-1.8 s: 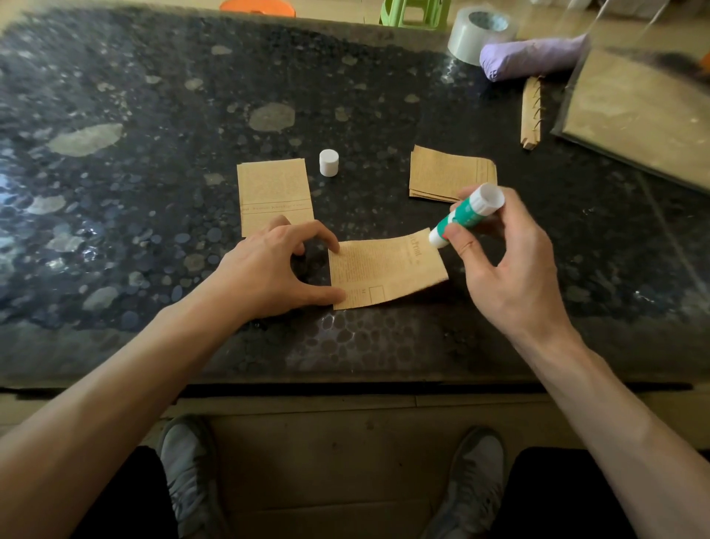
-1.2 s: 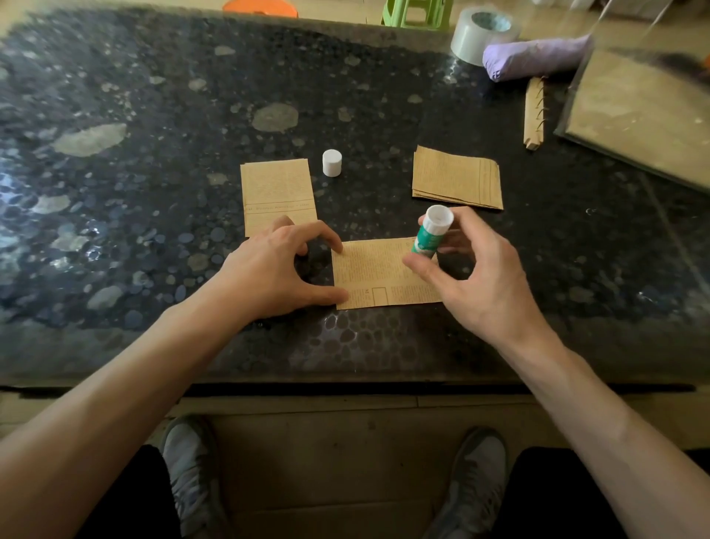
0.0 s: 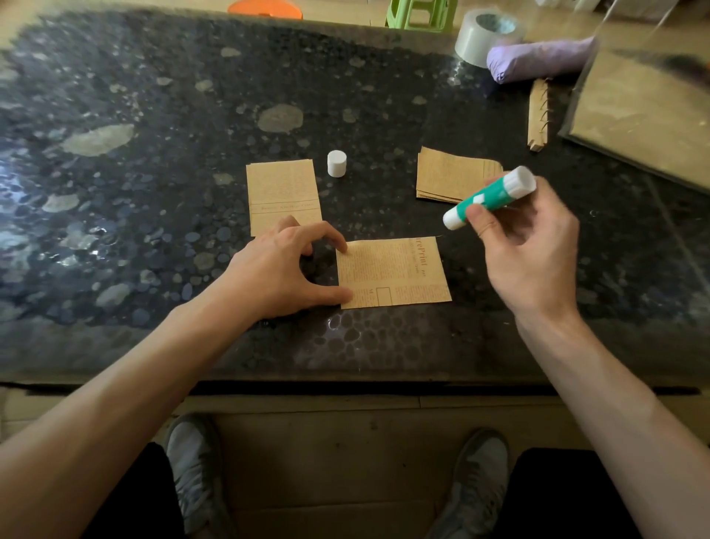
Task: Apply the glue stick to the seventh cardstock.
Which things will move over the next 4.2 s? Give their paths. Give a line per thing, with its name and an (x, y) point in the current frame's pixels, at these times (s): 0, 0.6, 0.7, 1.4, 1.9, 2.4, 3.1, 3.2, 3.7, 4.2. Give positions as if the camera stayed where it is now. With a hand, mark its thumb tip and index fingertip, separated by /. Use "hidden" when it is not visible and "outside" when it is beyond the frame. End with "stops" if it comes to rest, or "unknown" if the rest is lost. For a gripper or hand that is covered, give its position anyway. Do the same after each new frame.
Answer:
green and white glue stick: (489, 198) (361, 242) (356, 243) (354, 250) (354, 256) (355, 263) (358, 278) (371, 256) (355, 243) (353, 252)
left hand: (353, 294)/(347, 245) (354, 306)/(346, 241) (353, 306)/(346, 241) (353, 307)/(346, 238) (352, 307)/(347, 238) (346, 327)/(345, 238) stops
right hand: (472, 208)/(491, 183) (349, 261)/(356, 230) (344, 262)/(353, 231) (344, 271)/(344, 238) (339, 275)/(346, 243) (346, 285)/(344, 250) (353, 297)/(348, 267) (363, 275)/(362, 245) (337, 261)/(348, 233) (348, 270)/(346, 245)

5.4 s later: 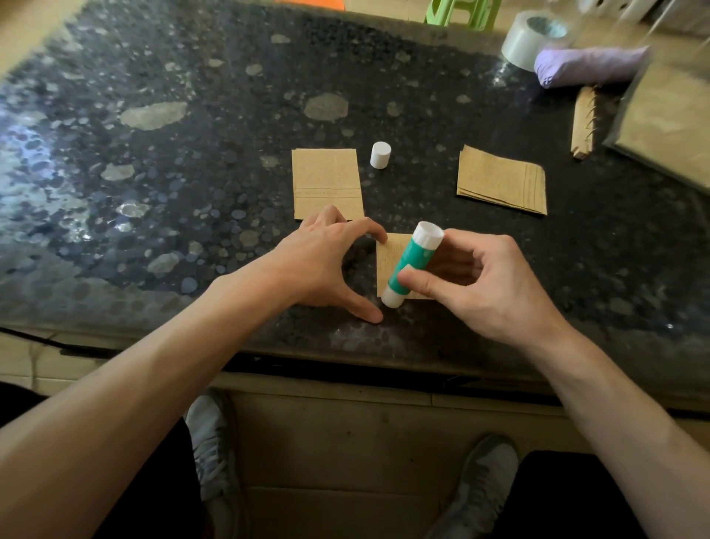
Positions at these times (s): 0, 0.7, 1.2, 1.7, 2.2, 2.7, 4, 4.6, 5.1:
green and white glue stick: (413, 263) (411, 238) (411, 246) (416, 255) (418, 263) (436, 238) (430, 261) (451, 233) (436, 243)
left hand: (383, 316)/(387, 231) (387, 266)/(385, 230) stops
right hand: (404, 277)/(407, 253) (393, 253)/(406, 225) (402, 262)/(404, 234) (405, 272)/(407, 244) (408, 282)/(407, 252) (424, 255)/(428, 230) (416, 278)/(422, 252) (440, 243)/(444, 226) (416, 259)/(430, 231)

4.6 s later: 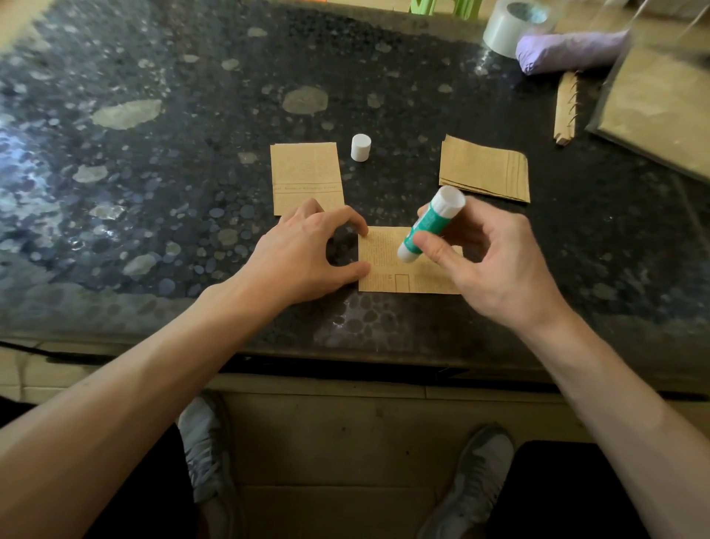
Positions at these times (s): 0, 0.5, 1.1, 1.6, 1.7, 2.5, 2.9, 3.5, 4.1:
green and white glue stick: (430, 223) (417, 235) (418, 247) (416, 256) (417, 257) (424, 235) (428, 240) (429, 248) (429, 261)
right hand: (419, 234)/(424, 217) (397, 251)/(411, 222) (404, 267)/(409, 237) (406, 274)/(405, 244) (407, 275)/(405, 246) (407, 245)/(416, 227) (420, 254)/(420, 224) (412, 266)/(420, 236) (417, 279)/(418, 250)

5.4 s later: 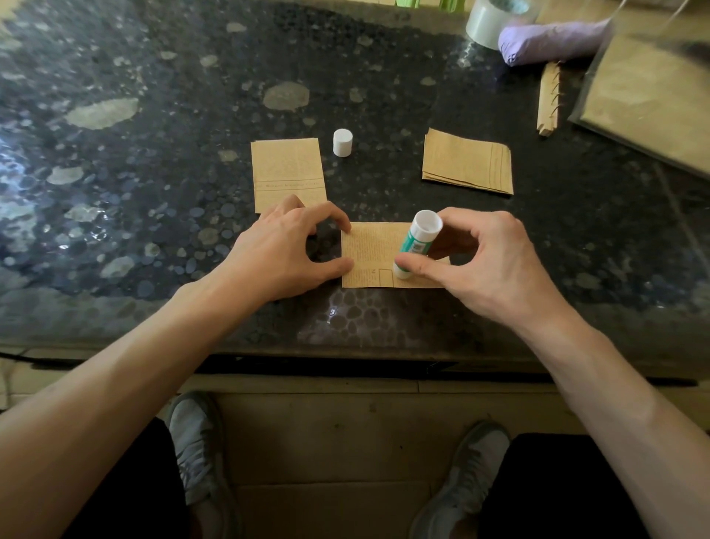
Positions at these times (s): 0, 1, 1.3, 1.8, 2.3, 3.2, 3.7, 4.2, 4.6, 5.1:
green and white glue stick: (417, 242) (442, 219) (429, 229) (429, 231) (429, 239) (430, 246) (433, 243) (431, 249) (438, 255) (442, 231)
right hand: (401, 258)/(410, 233) (429, 230)/(433, 212) (415, 244)/(422, 219) (416, 245)/(426, 220) (417, 256)/(428, 230) (424, 265)/(415, 237) (406, 262)/(428, 228) (421, 267)/(419, 235) (433, 268)/(424, 242) (420, 247)/(429, 221)

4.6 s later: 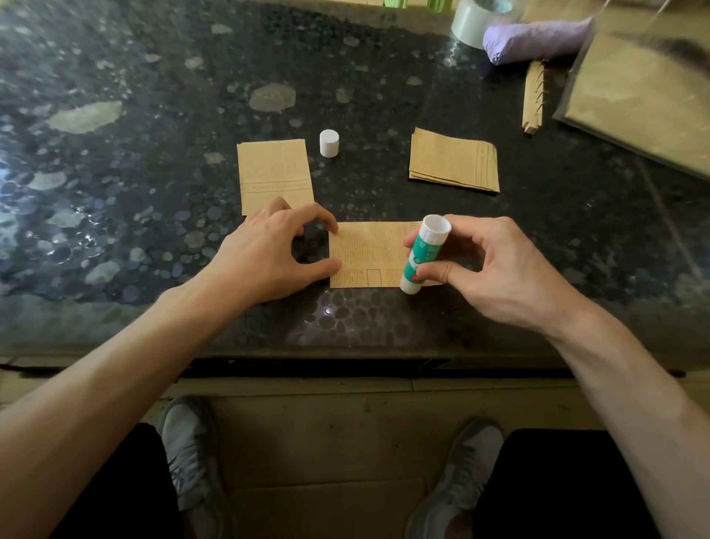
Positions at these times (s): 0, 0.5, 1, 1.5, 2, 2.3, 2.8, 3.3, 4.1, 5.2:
green and white glue stick: (424, 253) (428, 230) (425, 237) (424, 246) (427, 255) (458, 228) (433, 235) (434, 244) (440, 258) (445, 236)
right hand: (419, 267)/(410, 241) (406, 246)/(415, 220) (411, 251)/(415, 225) (416, 263)/(406, 236) (417, 272)/(413, 239) (443, 243)/(444, 220) (412, 252)/(429, 227) (422, 263)/(420, 234) (430, 279)/(422, 255) (426, 252)/(439, 229)

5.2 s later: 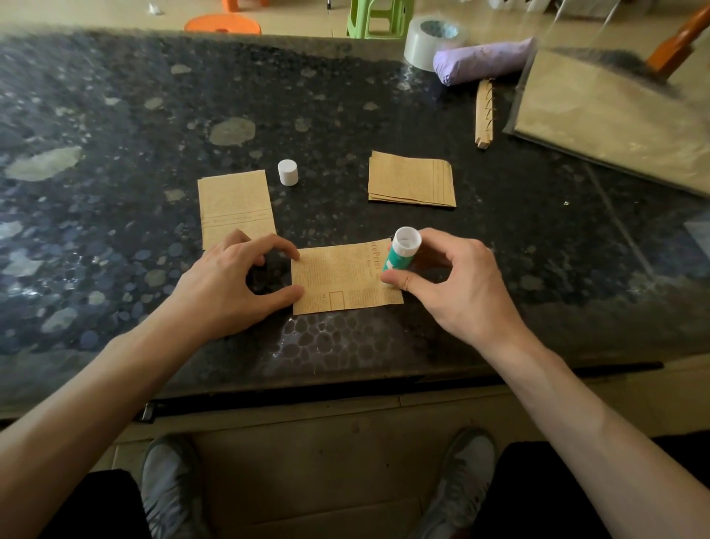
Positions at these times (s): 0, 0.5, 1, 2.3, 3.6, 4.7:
green and white glue stick: (399, 256) (406, 261) (407, 268) (391, 265) (382, 261) (410, 277)
right hand: (383, 273)/(394, 249) (400, 281)/(389, 256) (400, 288)/(389, 264) (382, 282)/(386, 257) (367, 277)/(375, 246) (407, 293)/(399, 271)

